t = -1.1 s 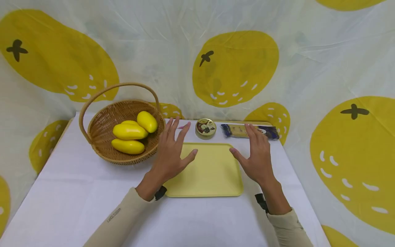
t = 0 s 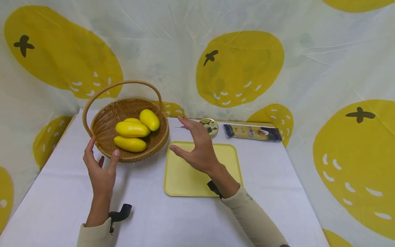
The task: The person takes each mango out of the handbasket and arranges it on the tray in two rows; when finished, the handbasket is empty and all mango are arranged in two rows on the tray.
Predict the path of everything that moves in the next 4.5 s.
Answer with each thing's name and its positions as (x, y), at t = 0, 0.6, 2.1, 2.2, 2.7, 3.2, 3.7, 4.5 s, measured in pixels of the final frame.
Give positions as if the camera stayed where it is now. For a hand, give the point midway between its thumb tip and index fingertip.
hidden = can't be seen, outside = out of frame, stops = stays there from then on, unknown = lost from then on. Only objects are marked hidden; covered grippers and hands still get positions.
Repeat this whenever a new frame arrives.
yellow mango: (132, 129) (132, 129) (135, 133) (135, 133) (139, 129) (158, 126) (180, 126) (186, 143)
left hand: (108, 145) (113, 146) (116, 151) unknown
right hand: (178, 134) (150, 131) (135, 132) (135, 132) (140, 130) (158, 126) (182, 126) (187, 143)

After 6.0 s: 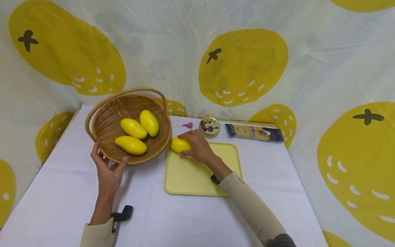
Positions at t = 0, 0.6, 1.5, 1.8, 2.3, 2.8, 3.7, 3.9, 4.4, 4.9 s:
yellow mango: (183, 145) (195, 146) stops
yellow mango: (131, 145) (131, 145) (131, 145) (130, 144) (129, 145) (128, 147) (135, 138) (141, 133) (162, 127) (180, 127)
right hand: (182, 146) (171, 136) (132, 142) (129, 144) (129, 145) (130, 148) (138, 139) (143, 133) (165, 128) (184, 129)

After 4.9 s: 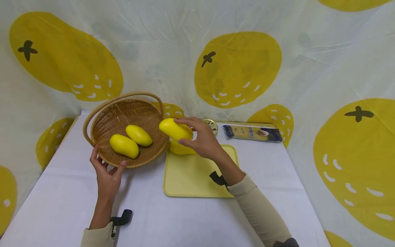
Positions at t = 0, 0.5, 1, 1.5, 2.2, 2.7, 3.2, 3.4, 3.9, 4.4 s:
yellow mango: (176, 130) (196, 134) (211, 140) (215, 147) stops
right hand: (180, 132) (200, 135) (215, 141) (219, 148) (217, 148) (195, 138) (163, 134) (153, 132) (139, 129) (137, 130)

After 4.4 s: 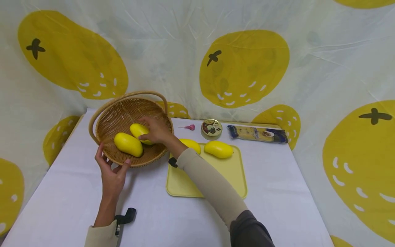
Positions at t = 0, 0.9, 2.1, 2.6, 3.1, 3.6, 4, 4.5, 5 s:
yellow mango: (141, 133) (141, 134) (154, 132) (170, 140) (184, 150) (187, 160) (185, 164) stops
right hand: (141, 129) (141, 131) (155, 132) (173, 140) (187, 151) (190, 160) (187, 166) stops

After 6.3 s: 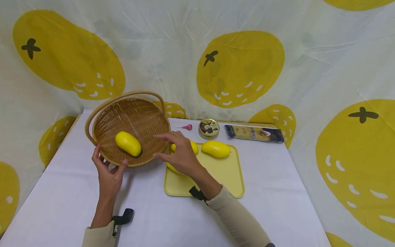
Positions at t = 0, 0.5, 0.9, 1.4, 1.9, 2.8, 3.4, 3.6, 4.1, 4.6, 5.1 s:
yellow mango: (128, 143) (128, 143) (128, 143) (128, 143) (126, 142) (124, 140) (124, 138) (126, 138) (134, 140) (149, 142) (167, 147)
right hand: (157, 146) (139, 140) (127, 140) (124, 139) (127, 139) (124, 140) (124, 136) (126, 137) (135, 139) (151, 143) (169, 147)

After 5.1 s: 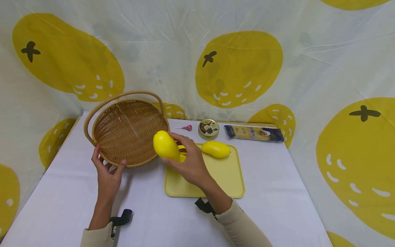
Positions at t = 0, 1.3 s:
yellow mango: (167, 147) (209, 158)
right hand: (169, 147) (213, 158)

